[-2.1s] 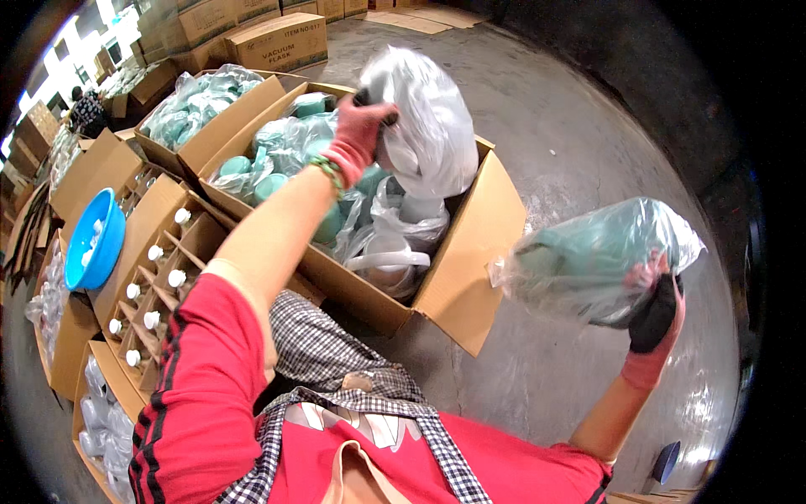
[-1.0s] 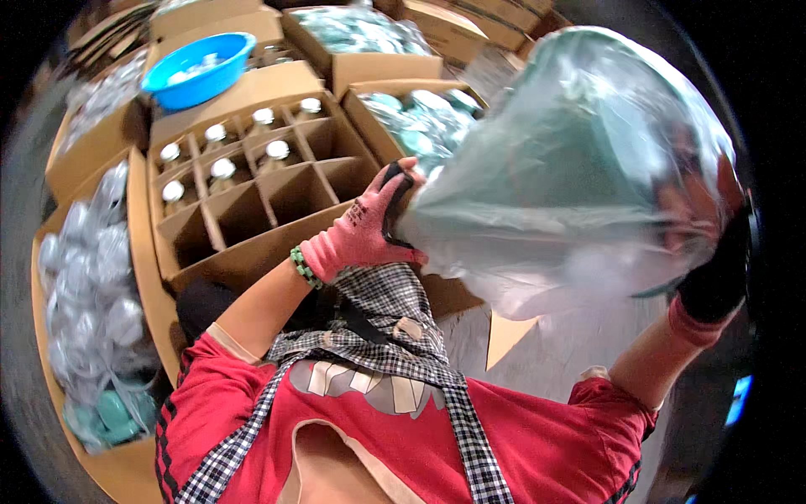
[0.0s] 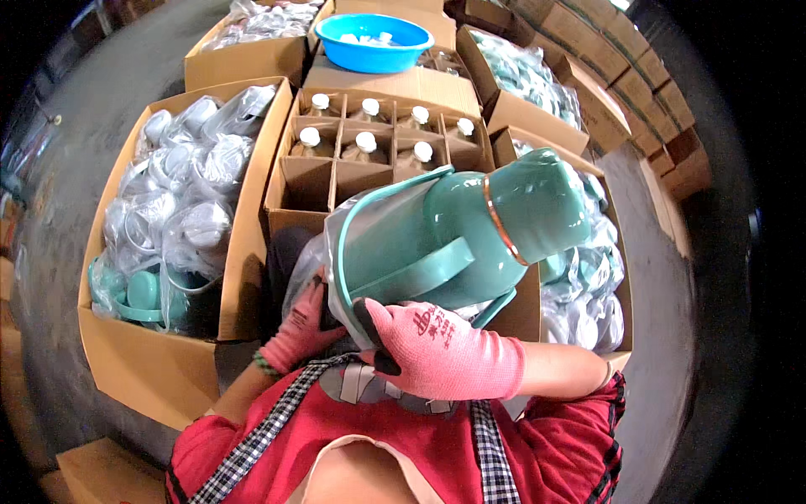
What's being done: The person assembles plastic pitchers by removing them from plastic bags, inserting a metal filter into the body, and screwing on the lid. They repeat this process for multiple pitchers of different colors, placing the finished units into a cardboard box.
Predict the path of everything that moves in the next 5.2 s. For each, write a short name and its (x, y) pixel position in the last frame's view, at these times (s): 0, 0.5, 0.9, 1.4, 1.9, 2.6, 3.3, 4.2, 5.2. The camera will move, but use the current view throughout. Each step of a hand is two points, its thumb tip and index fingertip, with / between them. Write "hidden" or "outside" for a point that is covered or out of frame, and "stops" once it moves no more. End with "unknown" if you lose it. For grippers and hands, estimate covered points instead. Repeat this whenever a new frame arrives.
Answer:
teal pitcher body: (447, 233) (452, 273) (443, 268) (440, 267) (381, 171) (397, 229) (403, 242) (388, 228) (402, 238)
clear plastic bag: (321, 271) (352, 278) (348, 273) (334, 290) (373, 317) (352, 327) stops
round teal cap with black center: hidden hidden hidden hidden (376, 56) (393, 180) (406, 176) (385, 174) (409, 175)
gray pitcher with copper ring: (199, 233) (199, 233) (199, 233) (199, 233) (199, 233) (199, 233) (199, 233) (198, 216) (199, 222)
left hand: (352, 330)/(331, 265) (374, 308)/(367, 271) (364, 293)/(356, 256) (330, 295)/(321, 269) (361, 351)/(355, 335) (362, 268)/(334, 226) (401, 185)/(376, 163) (238, 202)/(217, 205) (425, 189)/(396, 159)
right hand: (370, 352)/(373, 310) (563, 286)/(594, 229) (614, 244)/(617, 220) (484, 217)/(487, 186) (426, 217)/(425, 208) (384, 344)/(381, 317) (457, 179)/(440, 173) (461, 204)/(445, 195) (456, 166)/(434, 170)

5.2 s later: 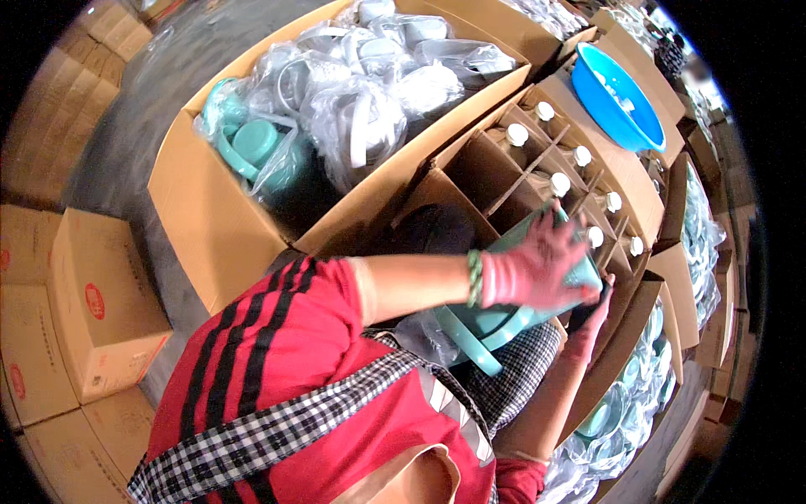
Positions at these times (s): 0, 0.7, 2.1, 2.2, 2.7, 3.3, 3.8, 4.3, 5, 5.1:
teal pitcher body: (516, 287) (502, 302) (507, 285) (507, 285) (507, 285) (507, 285) (507, 285) (504, 289) (493, 281) (492, 283)
round teal cap with black center: (577, 252) (616, 261) (525, 140) (523, 144) (512, 137) (495, 117) (497, 157) (490, 180) (563, 235) (563, 235)
shiny silver liner: (593, 237) hidden (577, 235) (575, 234) (607, 235) (622, 158) (584, 214) (542, 244) hidden hidden
left hand: (587, 286)/(585, 235) (557, 302)/(610, 269) (496, 146)/(505, 145) (495, 148)/(503, 148) (480, 137)/(494, 138) (541, 106)/(568, 115) (508, 124)/(535, 138) (519, 168)/(545, 181) (542, 225)/(555, 184) (542, 227)/(553, 189)
right hand: (612, 278)/(592, 261) (679, 327)/(675, 272) (582, 229)/(598, 227) (572, 231)/(590, 228) (623, 227)/(638, 225) (635, 286)/(640, 274) (598, 246)/(589, 237) (554, 279)/(558, 241) (608, 254)/(592, 232) (606, 256)/(591, 235)

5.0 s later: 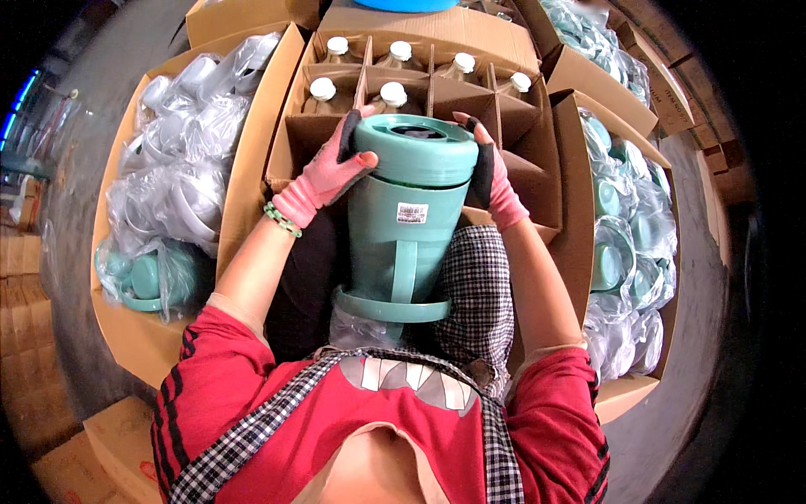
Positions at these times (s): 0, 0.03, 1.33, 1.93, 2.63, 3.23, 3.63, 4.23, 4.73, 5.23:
teal pitcher body: (403, 227) (405, 229) (407, 228) (430, 227) (431, 236) (412, 248) (398, 247) (398, 235) (438, 247) (482, 261)
clear plastic bag: (361, 329) (361, 329) (361, 329) (361, 329) (361, 329) (361, 329) (361, 329) (361, 329) (361, 329) (226, 200)
round teal cap with black center: (416, 141) (417, 141) (419, 149) (447, 154) (459, 163) (459, 200) (449, 199) (439, 179) (491, 175) (583, 188)
left hand: (372, 157)/(367, 106) (374, 159)/(369, 112) (379, 123)/(387, 124) (408, 130)/(404, 128) (440, 148)/(417, 154) (388, 132)/(407, 148) (379, 133)/(397, 142) (373, 127)/(402, 137) (379, 214)/(380, 201) (152, 206)/(155, 189)
right hand: (481, 119)/(454, 112) (482, 123)/(456, 115) (466, 135)/(449, 132) (495, 129)/(474, 127) (498, 129)/(461, 129) (456, 219)/(453, 194) (457, 220)/(452, 204) (438, 174)/(449, 178) (443, 306)/(438, 304) (501, 330)/(492, 331)

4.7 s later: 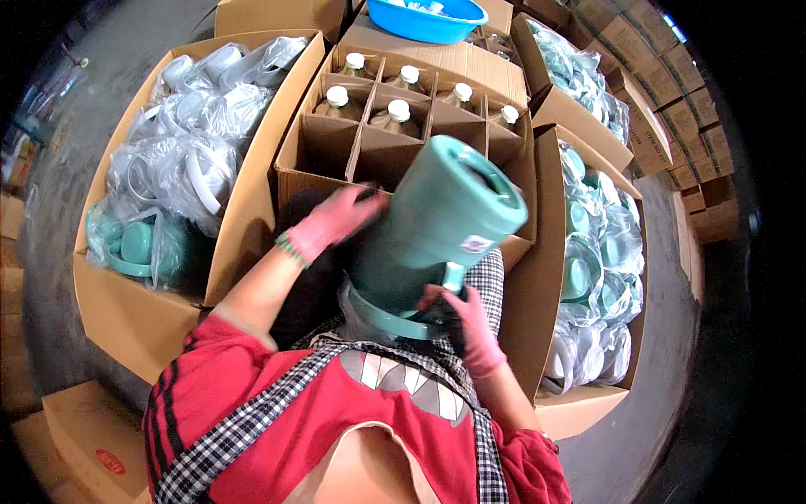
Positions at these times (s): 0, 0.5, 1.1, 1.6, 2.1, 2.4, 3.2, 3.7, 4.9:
teal pitcher body: (428, 239) (471, 249) (395, 238) stops
clear plastic bag: (353, 312) (240, 173) (245, 172) (418, 138) (356, 98) (355, 103) (394, 65) (380, 129) (412, 161)
round teal cap with black center: (479, 180) (558, 192) (417, 160) stops
left hand: (378, 207)/(376, 199) (166, 166)/(170, 153) (145, 216)/(160, 172) (184, 205)/(170, 147) (204, 75)/(218, 78) (402, 255)/(400, 224) (326, 84)/(325, 80) (293, 143)/(301, 128) (351, 177)/(348, 154)
right hand: (432, 291)/(427, 291) (486, 309)/(478, 313) (435, 267)/(430, 228) (469, 204)/(473, 162) (524, 141)/(539, 127) (423, 200)/(431, 158) (475, 157)/(476, 149) (447, 257)/(448, 250) (426, 279)/(426, 256)

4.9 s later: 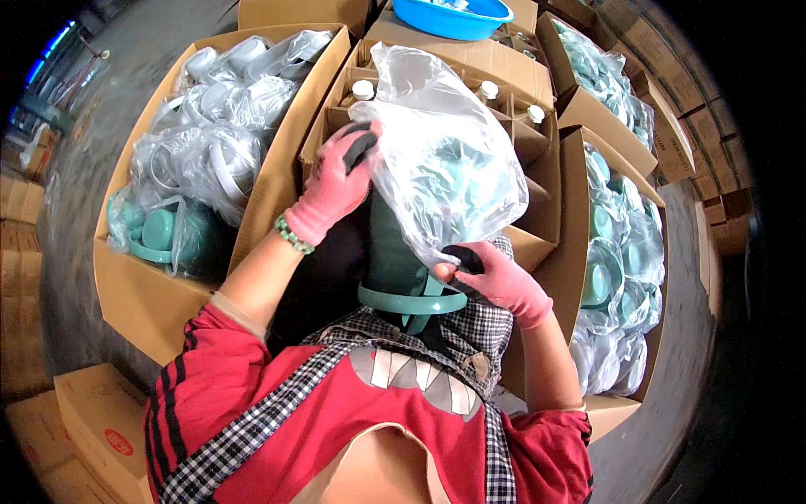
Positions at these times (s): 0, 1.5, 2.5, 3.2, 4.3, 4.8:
teal pitcher body: (422, 227) (406, 224) (303, 218) (185, 179) (212, 244) (212, 244)
clear plastic bag: (441, 157) (382, 162) (280, 163) (196, 209) (202, 237) (202, 237)
round teal cap with black center: (451, 166) (414, 162) (192, 157) hidden hidden hidden
gray pitcher with copper ring: (224, 170) (224, 170) (224, 170) hidden (244, 157) (212, 60)
clear plastic bag: (220, 178) (220, 178) (220, 178) hidden (235, 152) (216, 101)
left hand: (380, 171)/(378, 148) (390, 282)/(389, 269) (236, 130)/(214, 105) (157, 225)/(178, 208) (249, 146)/(252, 145) unknown
right hand: (449, 276)/(450, 253) (432, 336)/(438, 311) (587, 139)/(609, 103) (171, 100)/(182, 84) (420, 284)/(420, 266) (437, 163)/(454, 113)

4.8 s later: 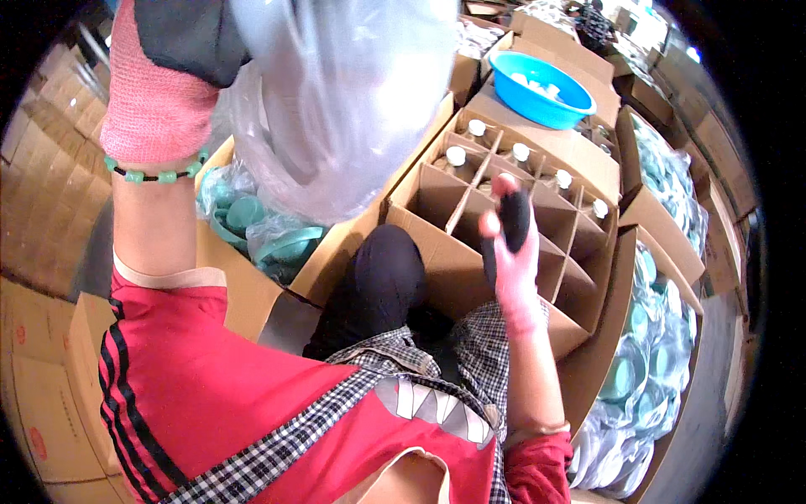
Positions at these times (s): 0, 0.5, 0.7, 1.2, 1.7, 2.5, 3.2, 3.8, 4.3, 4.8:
gray pitcher with copper ring: (340, 94) (440, 242) (451, 225) (472, 253) (529, 302) (528, 305) (529, 316) (534, 320) (530, 307) (501, 328)
clear plastic bag: (338, 126) (438, 290) (474, 301) (467, 334) (454, 304) (452, 315) (455, 325) (461, 329) (458, 319) (433, 308)
left hand: outside (490, 181)/(511, 164) (344, 156)/(375, 115) (402, 275)/(403, 237) (454, 284)/(457, 256) (464, 289)/(462, 263) (467, 307)/(471, 274) (466, 316)/(470, 275) (468, 303)/(468, 267) (402, 301)/(420, 277)
right hand: (487, 222)/(511, 185) (500, 282)/(490, 267) (509, 303)/(496, 293) (602, 292)/(598, 249) (656, 318)/(670, 262) (605, 332)/(641, 232) (597, 324)/(641, 251) (645, 301)/(636, 326) (629, 299)/(651, 238) (525, 333)/(532, 285)

